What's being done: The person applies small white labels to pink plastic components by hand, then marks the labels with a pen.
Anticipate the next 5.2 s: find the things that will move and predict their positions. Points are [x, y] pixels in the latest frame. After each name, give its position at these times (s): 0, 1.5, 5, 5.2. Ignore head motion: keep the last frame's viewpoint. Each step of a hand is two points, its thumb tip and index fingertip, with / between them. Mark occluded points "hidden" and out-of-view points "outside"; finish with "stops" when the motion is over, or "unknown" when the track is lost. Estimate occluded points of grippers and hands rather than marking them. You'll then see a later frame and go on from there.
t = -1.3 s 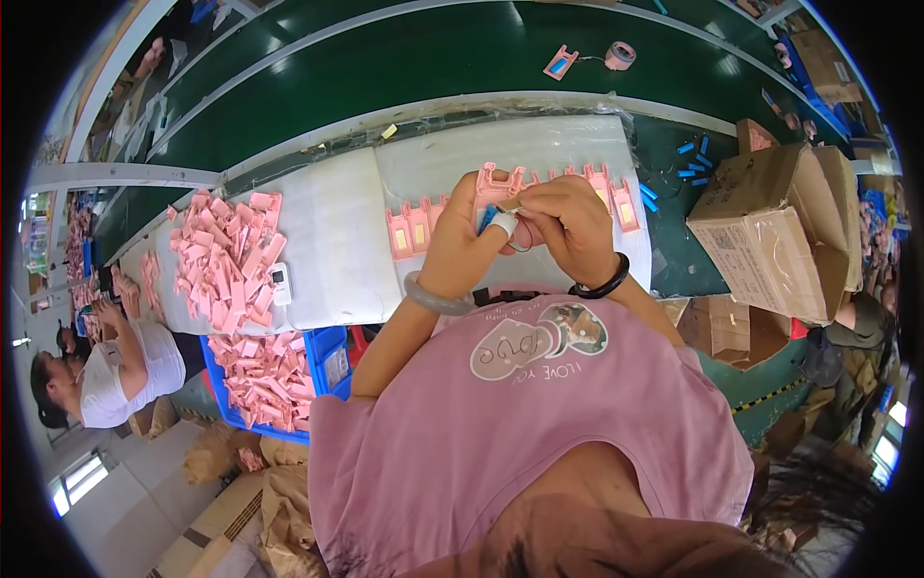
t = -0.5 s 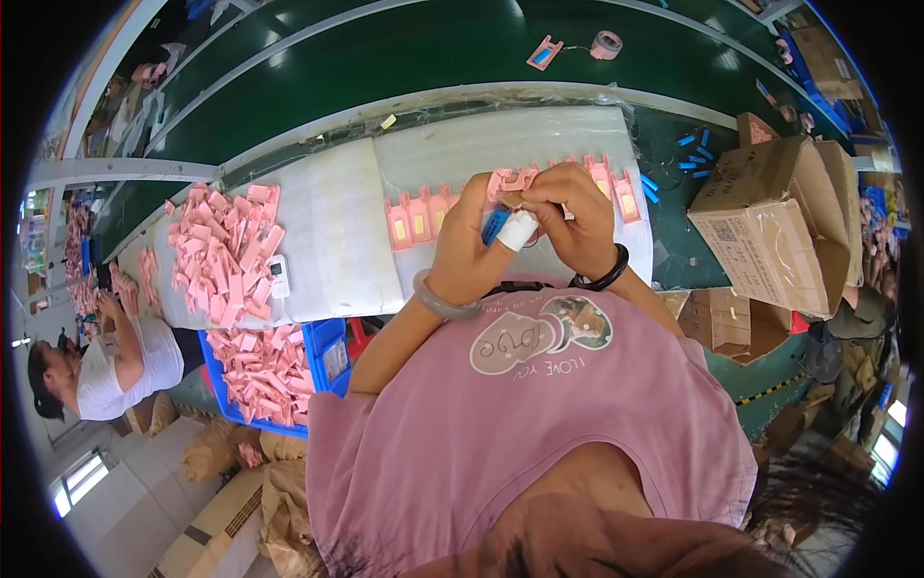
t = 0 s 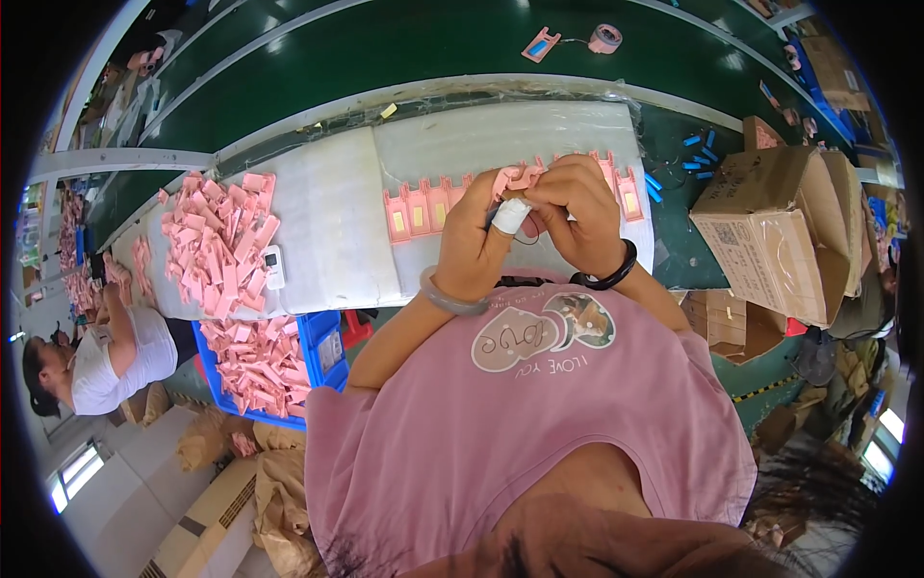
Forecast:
pink mini fan assembly with blue battery: [515, 199] [492, 190] [330, 66] [330, 66]
pink fan handle with wired round head: [544, 43] [544, 43] [425, 62] [405, 62]
left hand: [519, 205]/[520, 175] [495, 150]/[502, 160] [423, 70]/[412, 57] [412, 68]/[404, 67]
right hand: [535, 201]/[532, 195] [528, 173]/[525, 156] [746, 111]/[750, 119] [762, 125]/[767, 129]

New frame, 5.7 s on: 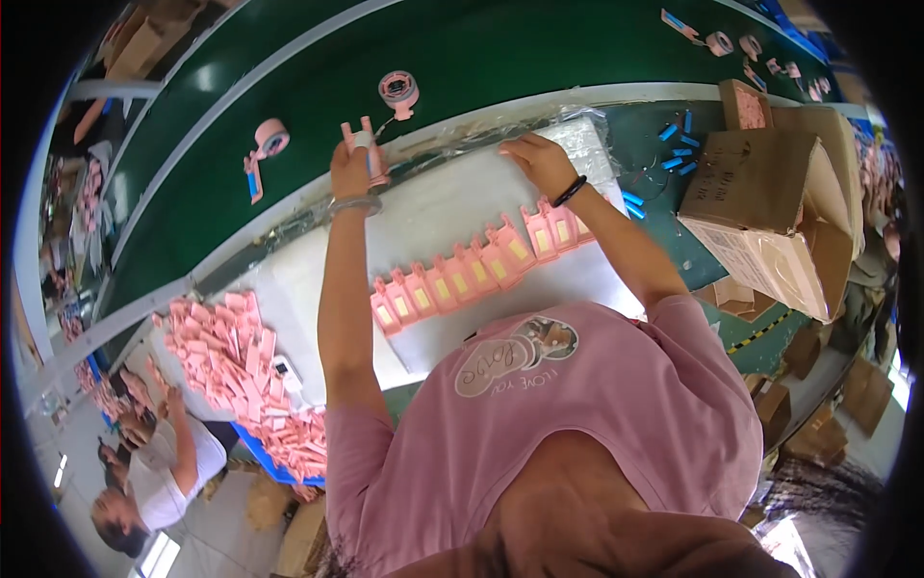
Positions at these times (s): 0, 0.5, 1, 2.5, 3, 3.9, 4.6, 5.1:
pink fan handle with wired round head: [365, 149] [399, 218] stops
handful of small pink plastic pieces: [510, 149] [489, 161] stops
left hand: [368, 139]/[369, 139] [404, 235]/[399, 226] [434, 208]/[435, 185] [429, 173]/[439, 157] [449, 170]/[451, 164] [405, 264]/[407, 253] [419, 284]/[421, 266] [423, 278]/[423, 265]
right hand: [511, 154]/[506, 148] [513, 174]/[505, 167] [644, 190]/[643, 185] [658, 238]/[658, 233] [664, 240]/[664, 234] [619, 247]/[629, 234] [613, 234]/[624, 223] [767, 18]/outside

